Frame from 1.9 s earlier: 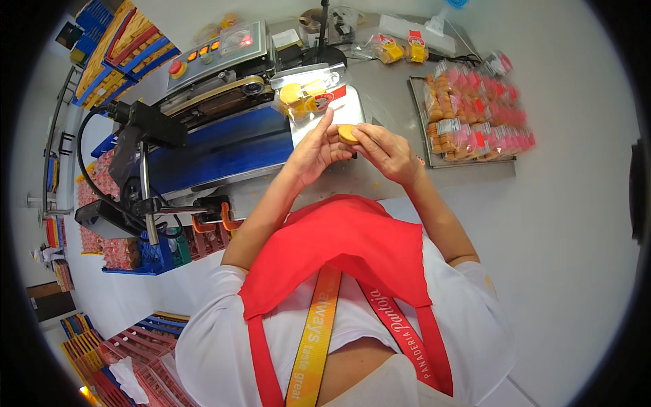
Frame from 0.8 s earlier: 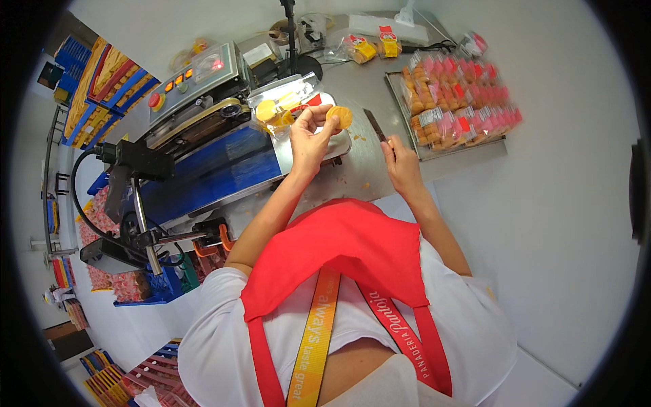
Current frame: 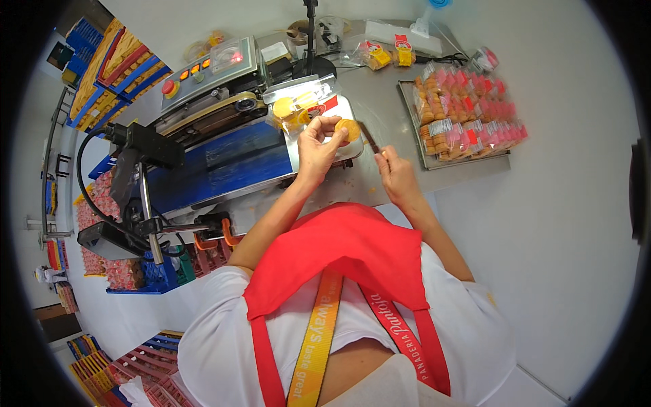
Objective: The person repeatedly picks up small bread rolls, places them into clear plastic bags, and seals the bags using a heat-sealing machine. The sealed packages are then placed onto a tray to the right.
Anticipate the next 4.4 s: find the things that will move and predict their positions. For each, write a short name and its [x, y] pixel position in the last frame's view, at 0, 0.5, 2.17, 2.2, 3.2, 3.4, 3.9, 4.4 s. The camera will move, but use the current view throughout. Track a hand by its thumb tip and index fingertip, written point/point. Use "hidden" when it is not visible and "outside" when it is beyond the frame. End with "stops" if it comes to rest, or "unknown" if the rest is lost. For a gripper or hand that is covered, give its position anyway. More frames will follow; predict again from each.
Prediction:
knife with peach handle: [374, 148] [385, 140] [388, 155] stops
clear bag of biscuits with red and yellow label: [301, 108] [301, 108] [306, 115] [305, 115] [312, 104] [310, 110] [307, 111] [306, 123]
left hand: [345, 129]/[341, 121] [341, 137]/[336, 125] [311, 129]/[293, 110] [311, 129]/[293, 109] [302, 112]/[290, 98] [296, 103]/[293, 98] [290, 100]/[290, 97] [290, 103]/[292, 102]
right hand: [378, 155]/[383, 159] [388, 131]/[393, 118] [332, 92]/[329, 93] [331, 92]/[328, 93] [326, 112]/[336, 83] [329, 103]/[329, 87] [328, 96]/[328, 94] [328, 102]/[327, 101]

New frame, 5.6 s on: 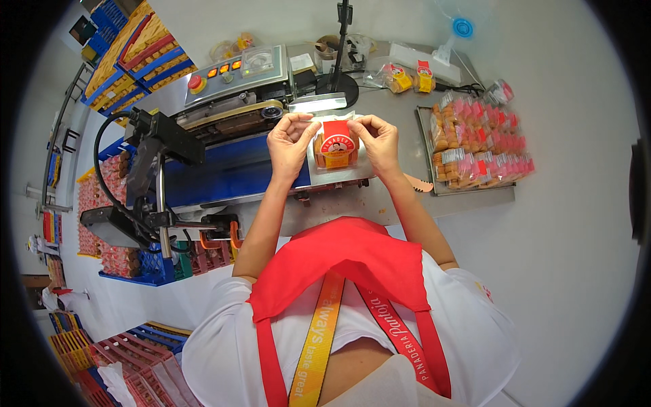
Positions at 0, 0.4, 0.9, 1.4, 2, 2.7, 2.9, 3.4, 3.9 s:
clear bag of biscuits with red and yellow label: [336, 143] [337, 143] [331, 131] [328, 128] [301, 140] [272, 141] [171, 173] stops
clear bag of biscuits with red and yellow label: hidden hidden [445, 168] [445, 168] [445, 168] [452, 164] [448, 155] [368, 122] [332, 114]
left hand: [317, 126]/[310, 116] [317, 122]/[312, 116] [311, 105]/[307, 102] [305, 101]/[305, 100] [295, 154]/[287, 128] [283, 144]/[280, 121] [395, 182]/[398, 142] [372, 134]/[350, 87] [329, 125]/[312, 96]
right hand: [350, 127]/[350, 126] [354, 123]/[352, 122] [340, 103]/[350, 94] [331, 101]/[336, 100] [284, 126]/[289, 116] [459, 161]/[466, 159] [444, 137]/[452, 139] [399, 125]/[409, 90] [348, 123]/[368, 103]

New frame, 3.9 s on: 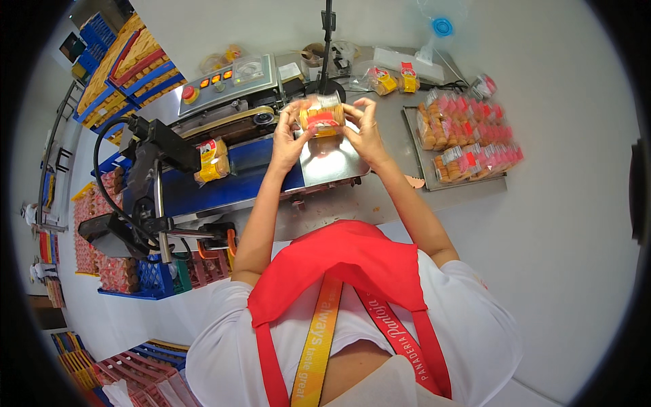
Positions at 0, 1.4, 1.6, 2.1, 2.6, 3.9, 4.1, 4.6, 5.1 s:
clear bag of biscuits with red and yellow label: [321, 116] [318, 130] [317, 130] [320, 136] [317, 129] [267, 142] [190, 177] stops
clear bag of biscuits with red and yellow label: hidden [443, 167] [443, 167] [443, 167] [443, 167] [449, 164] [443, 151] [388, 127] [329, 123]
left hand: [319, 128]/[302, 102] [299, 116]/[299, 110] [299, 115]/[298, 110] [301, 115]/[295, 107] [298, 112]/[298, 108] [255, 153]/[246, 134] [342, 156]/[341, 128] [349, 115]/[369, 113] [316, 128]/[307, 117]
right hand: [337, 125]/[355, 105] [335, 112]/[334, 109] [336, 111]/[335, 110] [333, 107]/[347, 96] [325, 105]/[325, 102] [455, 161]/[462, 160] [444, 139]/[452, 142] [418, 101]/[448, 63] [337, 132]/[353, 114]

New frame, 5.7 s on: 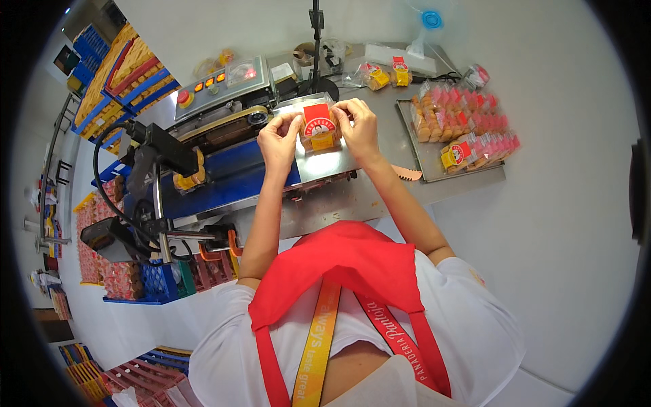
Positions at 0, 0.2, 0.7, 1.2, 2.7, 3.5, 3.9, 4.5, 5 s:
clear bag of biscuits with red and yellow label: [318, 127] [315, 133] [310, 139] [310, 135] [318, 142] [312, 122] [308, 130] [277, 140] [268, 134]
left hand: [299, 120]/[299, 118] [298, 119]/[299, 115] [294, 120]/[297, 118] [294, 120]/[294, 114] [299, 125]/[300, 119] [296, 108]/[294, 103] [291, 104]/[290, 102] [270, 150]/[258, 130] [256, 140]/[243, 120]
right hand: [334, 110]/[335, 111] [336, 117]/[331, 118] [336, 120]/[337, 123] [335, 118]/[327, 117] [333, 119]/[334, 114] [324, 101]/[327, 99] [305, 112]/[304, 106] [266, 128]/[268, 115] [461, 152]/[467, 149]

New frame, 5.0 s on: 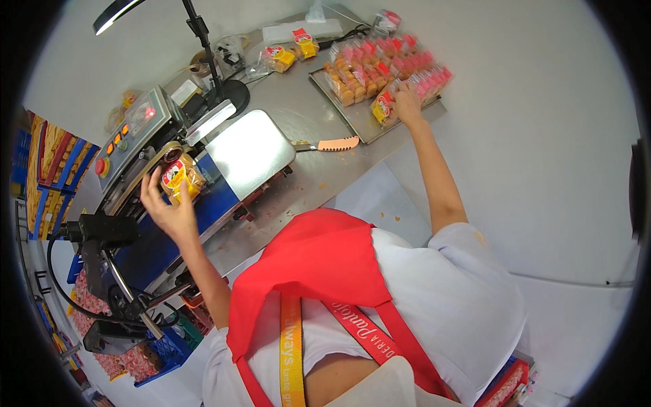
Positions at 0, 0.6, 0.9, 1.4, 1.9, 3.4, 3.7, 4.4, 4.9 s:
clear bag of biscuits with red and yellow label: [181, 177] [149, 220] [149, 220] [149, 220] [149, 220] [149, 220] hidden hidden hidden
clear bag of biscuits with red and yellow label: [386, 106] [270, 110] [229, 108] [227, 132] [238, 146] [233, 154] [237, 153] [225, 140] [207, 166]
left hand: [178, 181]/[157, 169] [248, 100]/[266, 93] [212, 118]/[218, 97] [212, 134]/[205, 129] [216, 137]/[215, 137] [215, 136]/[212, 132] [215, 137]/[207, 131] [201, 130]/[200, 127] [214, 172]/[191, 155]
right hand: [388, 102]/[394, 95] [295, 69]/[300, 17] [248, 120]/[275, 48] [243, 118]/[241, 110] [240, 113]/[243, 113] [247, 117]/[242, 118] [244, 117]/[243, 113] [222, 114]/[226, 110] [194, 154]/[195, 141]

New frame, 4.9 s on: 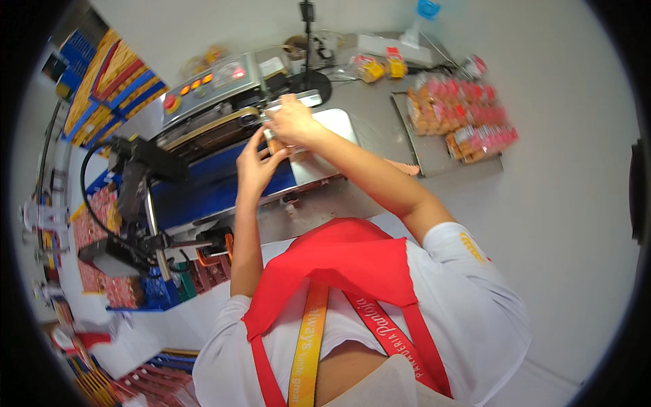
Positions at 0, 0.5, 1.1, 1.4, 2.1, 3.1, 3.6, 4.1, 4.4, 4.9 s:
clear bag of biscuits with red and yellow label: [281, 141] [261, 144] [234, 161] [234, 161] [234, 161] [234, 161] [234, 161] hidden hidden hidden
clear bag of biscuits with red and yellow label: [460, 143] [460, 143] [407, 108] [358, 106] [310, 118] [295, 134] [300, 125] [304, 127] [300, 131] [298, 125]
left hand: [282, 150]/[265, 126] [249, 161]/[234, 140] [396, 136]/[392, 97] [327, 96]/[342, 91] [293, 117]/[286, 106] [281, 102]/[296, 99] [274, 113]/[278, 112] [280, 122]/[281, 118] [272, 126]/[276, 121] [270, 118]/[275, 114]
right hand: [267, 126]/[271, 115] [449, 108]/[460, 109] [416, 79]/[421, 83] [388, 68]/[401, 28] [324, 113]/[328, 101] [306, 109]/[298, 101] [319, 107]/[323, 105] [313, 109]/[314, 108] [320, 109]/[316, 112] [313, 107]/[312, 107]

